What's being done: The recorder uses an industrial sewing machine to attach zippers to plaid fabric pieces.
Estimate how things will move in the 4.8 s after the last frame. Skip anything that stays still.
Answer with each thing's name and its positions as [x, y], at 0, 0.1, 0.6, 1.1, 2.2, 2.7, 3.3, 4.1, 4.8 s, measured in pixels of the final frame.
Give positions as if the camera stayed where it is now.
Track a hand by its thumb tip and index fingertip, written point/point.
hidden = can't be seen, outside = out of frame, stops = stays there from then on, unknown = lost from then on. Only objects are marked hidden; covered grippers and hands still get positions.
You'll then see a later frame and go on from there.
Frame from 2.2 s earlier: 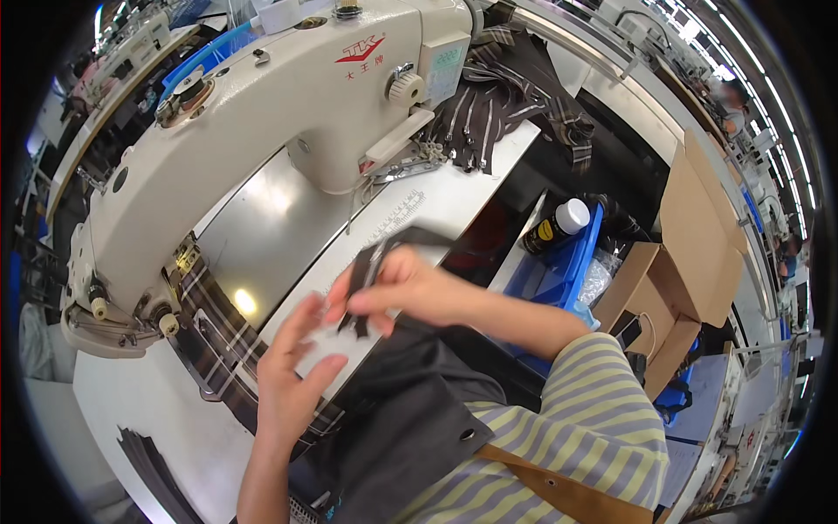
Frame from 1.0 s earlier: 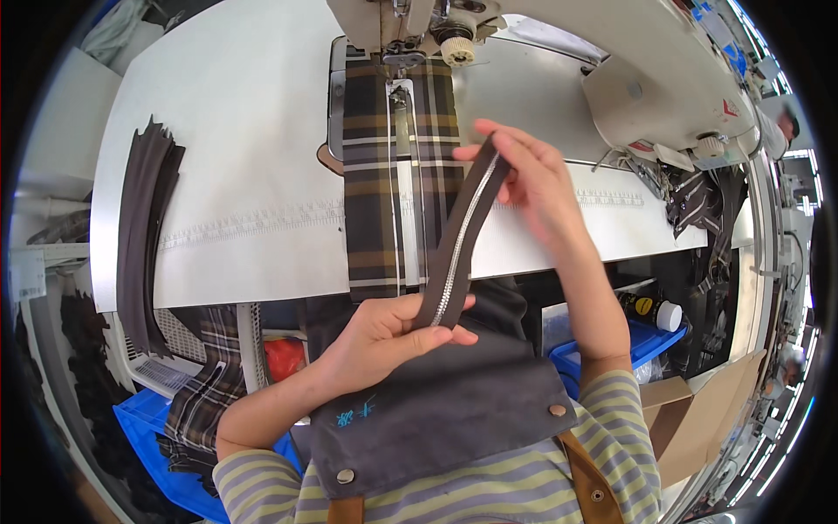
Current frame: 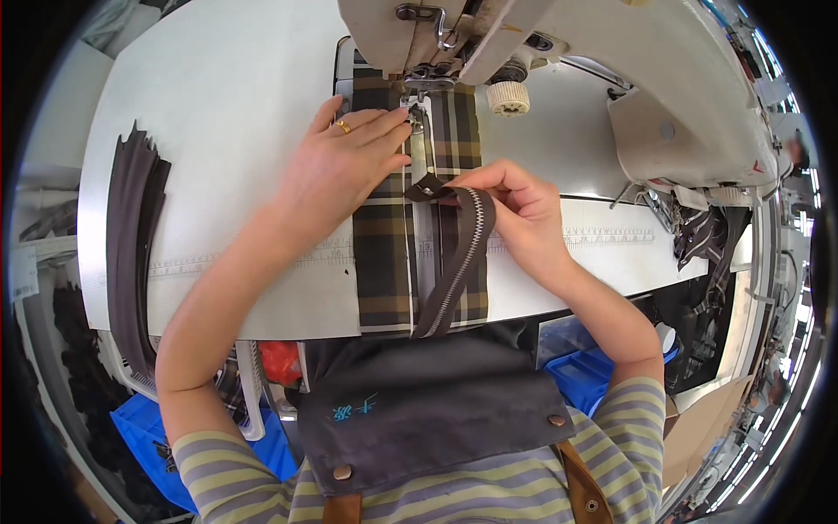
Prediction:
brown zipper with metal teeth: [477, 229] [495, 240] [426, 218] [425, 214] [428, 214] [443, 213] [443, 222] [426, 218] [426, 222]
plaid fabric panel: [399, 216] [403, 215] [394, 227] [393, 223] [394, 225] [411, 205] [414, 204] [396, 216] [460, 246]
dark fabric strip: hidden hidden hidden hidden hidden [123, 256] [120, 226] [324, 285] [377, 241]
left hand: [394, 157]/[401, 131] [396, 164]/[403, 130] [376, 149]/[388, 138] [387, 149]/[398, 131] [391, 152]/[402, 133] [342, 186]/[346, 167] [132, 208]/[122, 198] [291, 332]/[326, 295] [368, 153]/[402, 123]
right hand: [468, 196]/[459, 191] [473, 199]/[464, 197] [437, 163]/[427, 147] [444, 161]/[428, 147] [451, 154]/[431, 136] [447, 149]/[438, 128] [448, 147]/[439, 127] [432, 154]/[431, 132] [432, 160]/[425, 134]

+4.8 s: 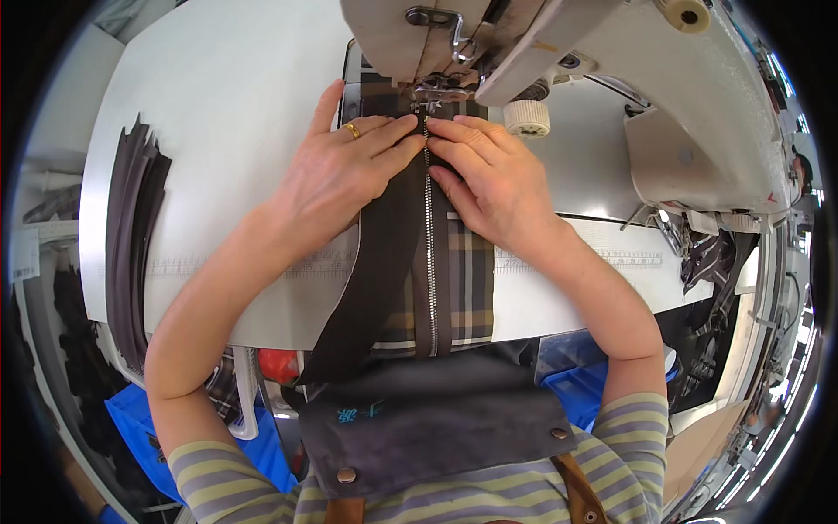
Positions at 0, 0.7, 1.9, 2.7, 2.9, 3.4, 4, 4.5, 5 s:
plaid fabric panel: [465, 262] [462, 258] [464, 256] [466, 230] stops
dark fabric strip: [380, 255] [374, 239] [379, 240] [378, 241] [377, 242] [373, 238] [378, 236] stops
left hand: [375, 161]/[412, 131] [375, 165]/[415, 134] [367, 167]/[417, 133] [377, 169]/[416, 131] [379, 168]/[416, 130] [389, 170]/[413, 127] [375, 170]/[419, 129] [365, 173]/[416, 128] [381, 171]/[419, 127]

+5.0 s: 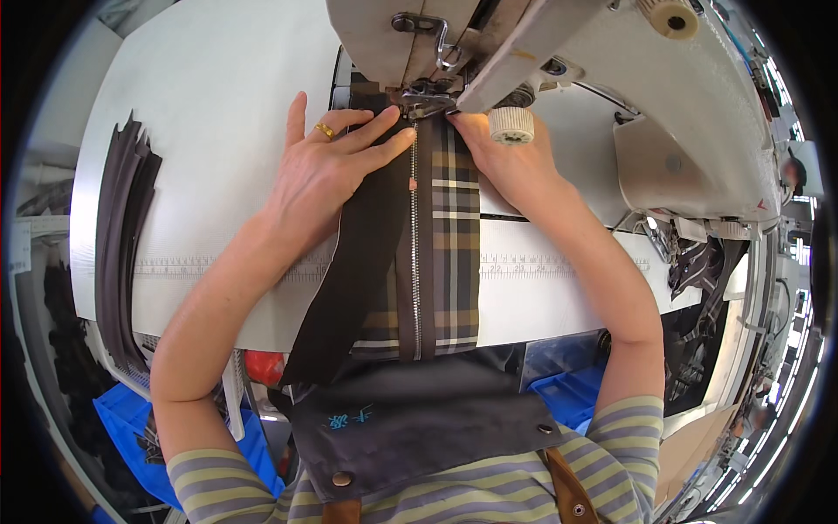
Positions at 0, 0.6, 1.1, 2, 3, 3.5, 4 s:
dark fabric strip: [367, 242] [368, 245] [368, 244] [363, 239] [327, 245] [301, 220] [288, 208]
left hand: [369, 175]/[408, 131] [352, 182]/[409, 145] [347, 179]/[404, 143] [373, 183]/[407, 143] [357, 166]/[392, 138] [338, 161]/[361, 126] [322, 155]/[343, 114]
right hand: [468, 128]/[470, 127] [468, 154]/[477, 149] [479, 128]/[484, 128] [521, 88]/[545, 87] [515, 167]/[531, 175] [699, 223]/[722, 223] [698, 220]/[719, 214]

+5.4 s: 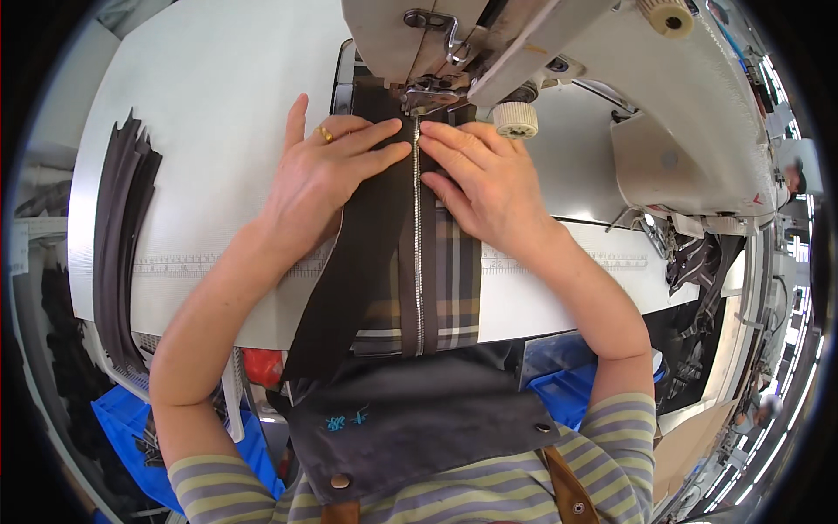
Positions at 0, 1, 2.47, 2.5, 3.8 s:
brown zipper with metal teeth: [419, 236] [422, 240] [432, 255] [432, 255] [422, 258]
plaid fabric panel: [456, 259] [457, 231] [463, 240] [463, 240] [459, 255]
dark fabric strip: [367, 242] [364, 242] [380, 254] stops
left hand: [348, 169]/[397, 144] [363, 336]/[375, 298] [381, 339]/[398, 311] [381, 339]/[398, 311] [364, 333]/[400, 308]
right hand: [432, 179]/[427, 142] [437, 340]/[409, 327] [421, 351]/[413, 333] [422, 351]/[413, 333] [429, 369]/[417, 360]

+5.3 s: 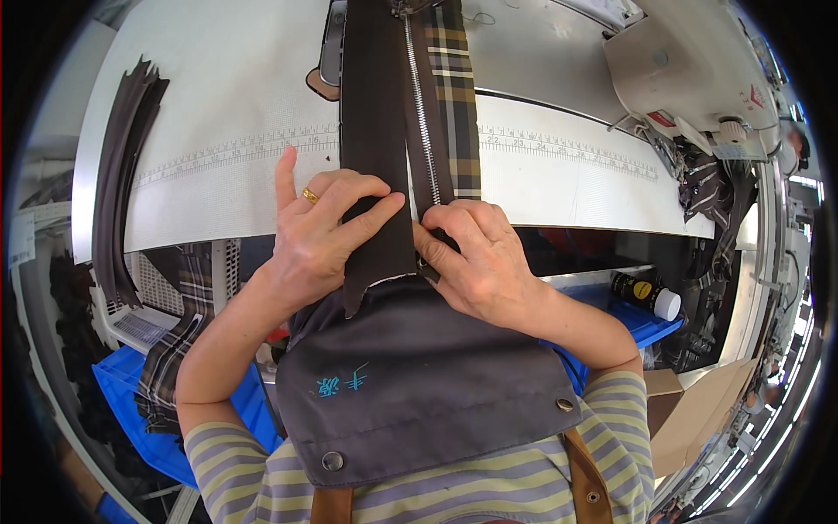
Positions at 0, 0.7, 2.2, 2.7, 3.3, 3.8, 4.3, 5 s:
brown zipper with metal teeth: [426, 138] [425, 140] [413, 127] [411, 117] [410, 124] [410, 113] [411, 115] [411, 72]
plaid fabric panel: [457, 128] [457, 129] [448, 99] [447, 106] [447, 110] [446, 95] [447, 95] [441, 83]
left hand: [364, 224]/[391, 198] [354, 227]/[387, 194] [367, 239]/[388, 205] [347, 233]/[384, 210] [397, 74]/[408, 47] [388, 101]/[390, 53] [390, 102]/[396, 57] [387, 97]/[395, 49]
right hand: [430, 265]/[413, 225] [435, 263]/[427, 243] [444, 190]/[419, 145] [434, 248]/[410, 206] [430, 255]/[406, 217] [436, 250]/[409, 219] [432, 239]/[407, 196] [432, 202]/[406, 147]

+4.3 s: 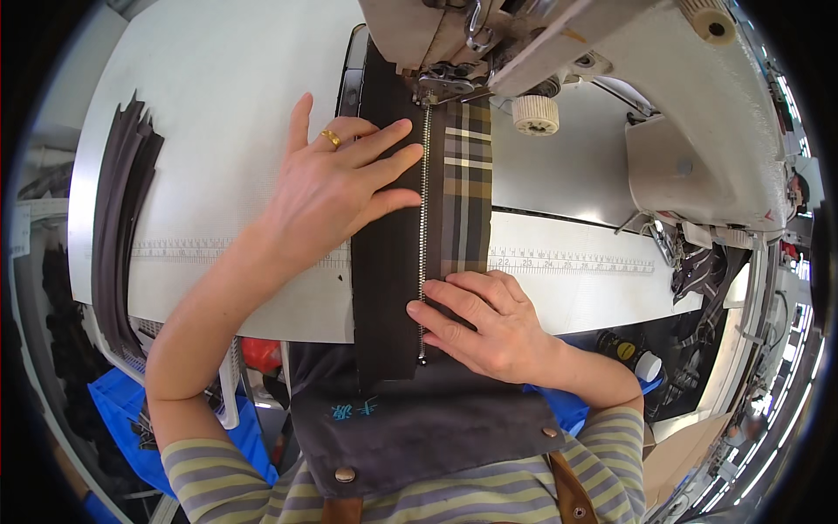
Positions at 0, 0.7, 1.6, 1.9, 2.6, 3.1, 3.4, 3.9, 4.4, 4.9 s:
brown zipper with metal teeth: [426, 225] [428, 174] [429, 122] [429, 124] [432, 112] [433, 114] [434, 115] [433, 116] [427, 105] [427, 109]
plaid fabric panel: [465, 210] [460, 194] [420, 234] [415, 228] [417, 193] [417, 196] stops
dark fabric strip: [389, 233] [389, 220] [387, 97] [389, 95] [386, 74] [385, 70] [386, 70] [386, 75] [387, 73] [386, 65]
left hand: [403, 197]/[414, 146] [399, 187]/[413, 135] [399, 171]/[411, 132] [396, 166]/[415, 141] [401, 128]/[414, 114] [401, 126]/[417, 112] [402, 128]/[415, 116] [399, 131]/[413, 112] [394, 125]/[405, 109] [408, 116]/[408, 104]
right hand: [434, 337]/[415, 306] [437, 305]/[417, 259] [437, 192]/[421, 152] [444, 194]/[427, 165] [490, 128]/[478, 127] [454, 108]/[453, 125] [455, 103]/[456, 124] [452, 127]/[445, 111] [443, 134]/[431, 114] [431, 135]/[436, 115]

